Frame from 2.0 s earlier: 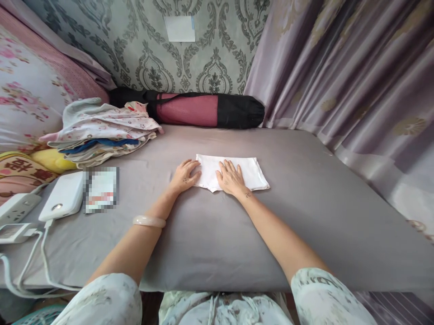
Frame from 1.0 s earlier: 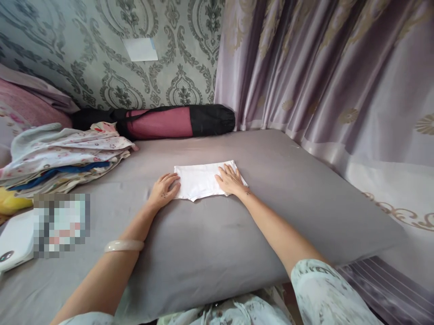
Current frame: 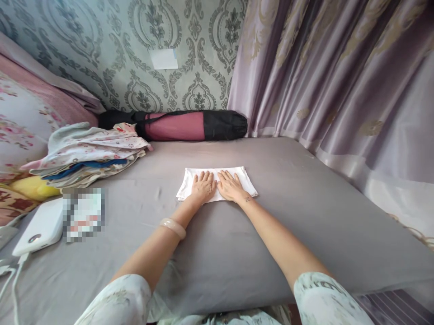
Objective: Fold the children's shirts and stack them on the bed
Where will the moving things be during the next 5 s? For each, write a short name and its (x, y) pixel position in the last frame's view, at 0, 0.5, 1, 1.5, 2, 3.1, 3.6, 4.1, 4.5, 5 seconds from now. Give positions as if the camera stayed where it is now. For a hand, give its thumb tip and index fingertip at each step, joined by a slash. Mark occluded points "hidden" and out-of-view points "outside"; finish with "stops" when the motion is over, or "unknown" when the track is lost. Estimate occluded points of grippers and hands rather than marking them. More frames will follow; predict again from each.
white folded child's shirt: (217, 183) (217, 183) (217, 183) (217, 183) (217, 183) (215, 185) (213, 186) (215, 185) (260, 184) (328, 194)
left hand: (215, 181)/(213, 174) (212, 177)/(211, 170) (206, 177)/(203, 170) (202, 177)/(199, 171) (196, 177)/(193, 171) (187, 182)/(183, 185) unknown
right hand: (219, 182)/(218, 173) (215, 178)/(213, 170) (220, 178)/(219, 170) (228, 176)/(227, 169) (234, 175)/(235, 168) (248, 178)/(249, 180) (243, 180)/(244, 178) (246, 182)/(246, 181) (288, 183)/(286, 185) (358, 192)/(359, 192)

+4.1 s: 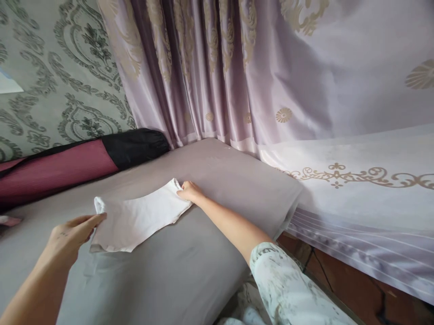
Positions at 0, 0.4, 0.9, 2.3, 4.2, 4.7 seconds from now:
white folded child's shirt: (141, 218) (187, 192) (240, 173) (239, 177) (207, 176) (207, 176)
right hand: (179, 194)/(180, 193) (214, 178)/(215, 179) (257, 161)/(258, 162) (245, 163)/(246, 158) (190, 188)/(183, 183) (160, 212)/(159, 206)

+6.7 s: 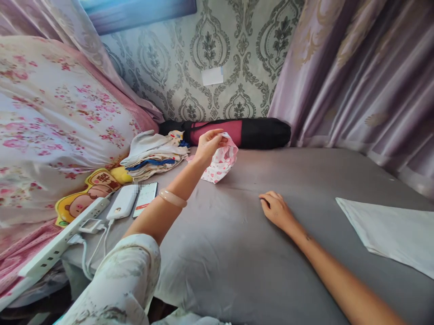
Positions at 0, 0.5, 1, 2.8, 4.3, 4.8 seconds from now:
pink patterned long-sleeve child's shirt: (221, 160) (246, 169) (243, 173) (263, 156) (253, 242) (241, 226)
left hand: (224, 135)/(224, 132) (252, 153)/(255, 134) (226, 146)/(224, 141) (225, 115)/(220, 111) (208, 146)/(206, 150) (226, 172)/(224, 174)
right hand: (263, 200)/(257, 199) (250, 172)/(251, 176) (267, 161)/(276, 160) (307, 109)/(308, 113) (309, 149)/(310, 157) (275, 178)/(276, 181)

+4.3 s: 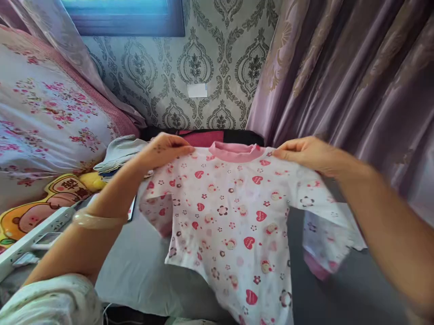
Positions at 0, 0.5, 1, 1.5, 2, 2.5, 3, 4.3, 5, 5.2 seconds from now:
pink patterned long-sleeve child's shirt: (232, 226) (223, 226) (222, 214) (221, 205) (224, 204) (224, 204) hidden (221, 203) stops
left hand: (194, 150)/(192, 154) (208, 177)/(207, 179) (207, 172)/(205, 175) (207, 169)/(205, 169) (225, 180)/(223, 173) (224, 180)/(223, 174) (246, 180)/(250, 178) (255, 186)/(253, 178) stops
right hand: (271, 154)/(273, 160) (251, 181)/(252, 183) (243, 177)/(246, 179) (243, 171)/(246, 173) (228, 179)/(230, 172) (273, 187)/(275, 192) unknown

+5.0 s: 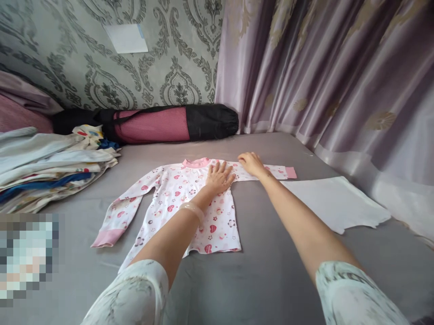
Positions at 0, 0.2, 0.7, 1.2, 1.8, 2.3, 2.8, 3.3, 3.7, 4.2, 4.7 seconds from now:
pink patterned long-sleeve child's shirt: (190, 206) (190, 206) (190, 206) (190, 206) (190, 206) (190, 206) (190, 206) (185, 207) (178, 210) (182, 207) (189, 206)
left hand: (235, 176)/(232, 167) (235, 175)/(233, 166) (234, 175)/(230, 164) (233, 174)/(231, 165) (236, 175)/(231, 166) (194, 190)/(196, 179) (115, 207)/(106, 198) (119, 221)/(111, 220) (69, 190)/(78, 181) (76, 177)/(78, 168) (99, 189)/(105, 182)
right hand: (241, 159)/(238, 160) (232, 161)/(231, 162) (237, 169)/(231, 161) (236, 170)/(234, 163) unknown

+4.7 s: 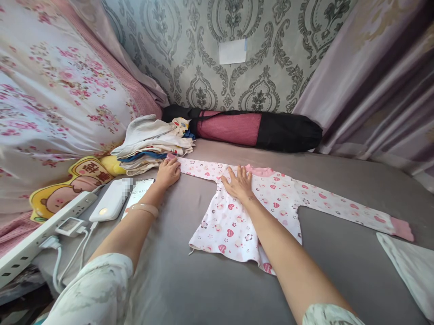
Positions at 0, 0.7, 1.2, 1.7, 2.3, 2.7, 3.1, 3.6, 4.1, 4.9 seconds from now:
pink patterned long-sleeve child's shirt: (248, 214) (249, 213) (249, 213) (249, 213) (249, 213) (254, 213) stops
left hand: (179, 170)/(183, 165) (224, 174)/(226, 168) (232, 173)/(235, 166) (242, 179)/(242, 170) (296, 261)/(284, 246) (311, 295)/(296, 284) (320, 285)/(307, 279) (332, 303)/(314, 295) (241, 223)/(244, 214) (233, 226)/(227, 204)
right hand: (223, 177)/(229, 168) (224, 177)/(230, 167) (239, 175)/(244, 165) (266, 183)/(271, 171) (302, 199)/(295, 197) (302, 207)/(293, 204) (307, 208)/(294, 204) (311, 208)/(295, 202) (248, 224)/(248, 206) (287, 240)/(289, 220)

